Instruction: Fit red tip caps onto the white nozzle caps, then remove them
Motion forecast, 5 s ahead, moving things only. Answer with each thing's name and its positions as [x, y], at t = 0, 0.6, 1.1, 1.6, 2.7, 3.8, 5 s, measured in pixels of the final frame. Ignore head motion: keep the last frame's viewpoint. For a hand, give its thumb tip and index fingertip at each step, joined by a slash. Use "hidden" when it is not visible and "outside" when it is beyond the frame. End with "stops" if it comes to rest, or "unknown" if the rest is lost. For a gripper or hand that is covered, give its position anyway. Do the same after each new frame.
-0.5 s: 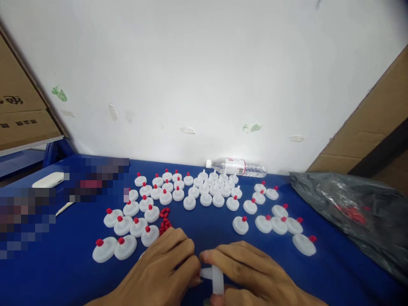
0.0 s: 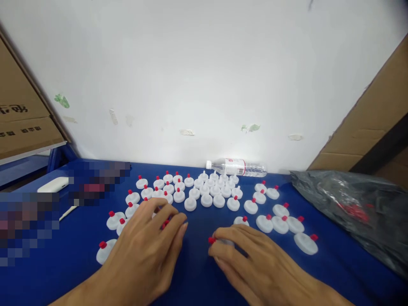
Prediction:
white nozzle cap: [222, 247] [214, 231] [231, 226] stops
white nozzle cap: [219, 201] [219, 201] [219, 201] [211, 227] [215, 258] [217, 250] [217, 224]
red tip cap: [211, 241] [215, 225] hidden hidden [235, 221] stops
red tip cap: hidden hidden hidden hidden hidden [206, 245] [219, 218]
left hand: [181, 225]/[189, 230] [172, 225]/[172, 233] [176, 228]/[183, 236] [187, 239]/[196, 236] [195, 256]/[208, 260] [195, 243]/[200, 232] [161, 244]/[170, 237]
right hand: [226, 252]/[210, 252] [214, 257]/[207, 231] [227, 226]/[218, 215] [223, 248]/[213, 243] [219, 269]/[211, 270] [209, 277]/[203, 257] [242, 202]/[234, 192]

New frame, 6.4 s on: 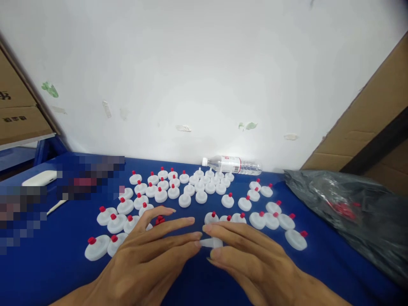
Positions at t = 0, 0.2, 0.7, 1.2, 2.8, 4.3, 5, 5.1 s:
white nozzle cap: [215, 244] [216, 248] [217, 284] [204, 257] [279, 253] [229, 248] [230, 275] [230, 258]
red tip cap: hidden hidden [198, 281] hidden [262, 273] [215, 245] [213, 270] [214, 254]
left hand: [182, 247]/[201, 251] [186, 250]/[200, 248] [185, 278]/[198, 279] [187, 270]/[204, 262] [227, 286]/[227, 277] [211, 248]/[214, 245] [209, 271]/[214, 275] [210, 260]/[216, 265]
right hand: [227, 261]/[212, 256] [231, 263]/[219, 267] unknown

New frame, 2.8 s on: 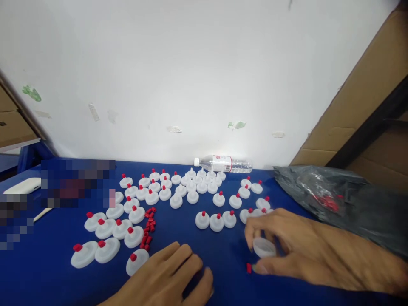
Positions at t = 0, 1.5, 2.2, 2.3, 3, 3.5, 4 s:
white nozzle cap: [264, 247] [216, 246] [215, 271] [215, 255] [183, 225] [186, 224] hidden
red tip cap: [249, 268] [199, 244] [197, 268] [199, 253] [183, 218] [188, 216] hidden
left hand: [214, 283]/[215, 274] [195, 247]/[200, 244] [192, 269]/[200, 273] [194, 258]/[202, 263] [166, 205]/[181, 202] [143, 196]/[161, 202] [153, 198]/[164, 206]
right hand: [255, 266]/[255, 255] [204, 265]/[216, 245] [212, 299]/[208, 255] [211, 280]/[210, 245] [221, 238]/[203, 222] [181, 233]/[181, 223] [224, 200]/[220, 200]

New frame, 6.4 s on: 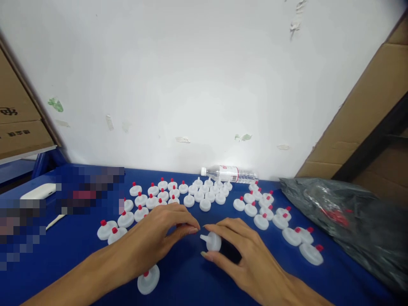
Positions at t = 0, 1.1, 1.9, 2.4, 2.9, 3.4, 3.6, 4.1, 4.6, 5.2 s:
white nozzle cap: [212, 241] [214, 247] [221, 224] [233, 219] hidden hidden hidden [240, 213] stops
white nozzle cap: [220, 198] [220, 198] [220, 198] [220, 198] [216, 220] [218, 230] [223, 230] [218, 232] [219, 245] [217, 243]
red tip cap: hidden [202, 244] [218, 223] hidden hidden hidden hidden [243, 207] stops
left hand: [196, 227]/[201, 235] [186, 243]/[193, 260] [180, 210]/[175, 223] [170, 223]/[165, 235] [167, 216]/[166, 231] [161, 222]/[159, 235] [174, 220]/[177, 226] [198, 229]/[204, 231] [199, 239]/[204, 243] [195, 243]/[199, 255]
right hand: [206, 254]/[202, 230] [211, 257]/[203, 239] [220, 228]/[215, 222] [230, 214]/[224, 206] [225, 230]/[211, 218] [214, 246]/[208, 227] [224, 238]/[210, 230] [224, 242]/[216, 230] [226, 252]/[218, 243] [223, 252]/[211, 245]

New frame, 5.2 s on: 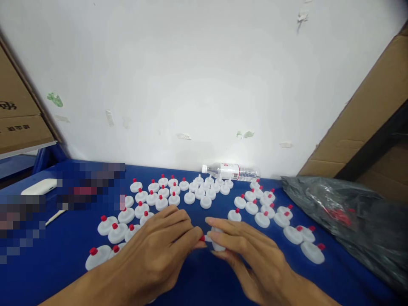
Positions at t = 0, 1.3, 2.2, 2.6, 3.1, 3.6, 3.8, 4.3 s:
white nozzle cap: [217, 240] hidden [235, 219] stops
white nozzle cap: [189, 197] [191, 206] [210, 250] [210, 252] [220, 241] [219, 252] [218, 257] [215, 242]
red tip cap: [202, 238] hidden [238, 214] stops
red tip cap: hidden hidden hidden hidden [205, 236] [203, 245] [202, 249] [204, 241]
left hand: [195, 239]/[199, 251] [174, 211]/[202, 195] [161, 227]/[158, 238] [172, 221]/[176, 227] [204, 238]/[214, 237] [193, 241]/[196, 260] [189, 243]/[192, 267] [201, 239]/[194, 251]
right hand: [223, 249]/[211, 241] [227, 225]/[214, 217] [212, 255]/[207, 245] [211, 257]/[206, 245] [217, 247]/[218, 232] [218, 263]/[216, 246] [215, 264]/[214, 251] [218, 247]/[207, 242]

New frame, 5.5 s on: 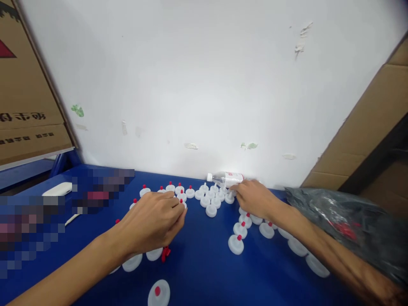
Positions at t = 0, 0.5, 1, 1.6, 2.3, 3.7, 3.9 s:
white nozzle cap: [229, 197] [230, 241] [214, 271] [218, 252] [222, 261] [257, 251] hidden
red tip cap: hidden hidden hidden [202, 250] [208, 258] hidden hidden
left hand: [182, 208]/[170, 225] [166, 251]/[167, 245] [176, 239]/[182, 243] [202, 250]/[209, 255] [202, 252]/[200, 271] [216, 266]/[208, 284] [224, 246]/[217, 261]
right hand: [229, 195]/[231, 188] [231, 245]/[222, 235] [218, 273]/[205, 261] [222, 263]/[219, 245] [231, 273]/[223, 276] [249, 272]/[237, 253] [243, 233]/[230, 227]

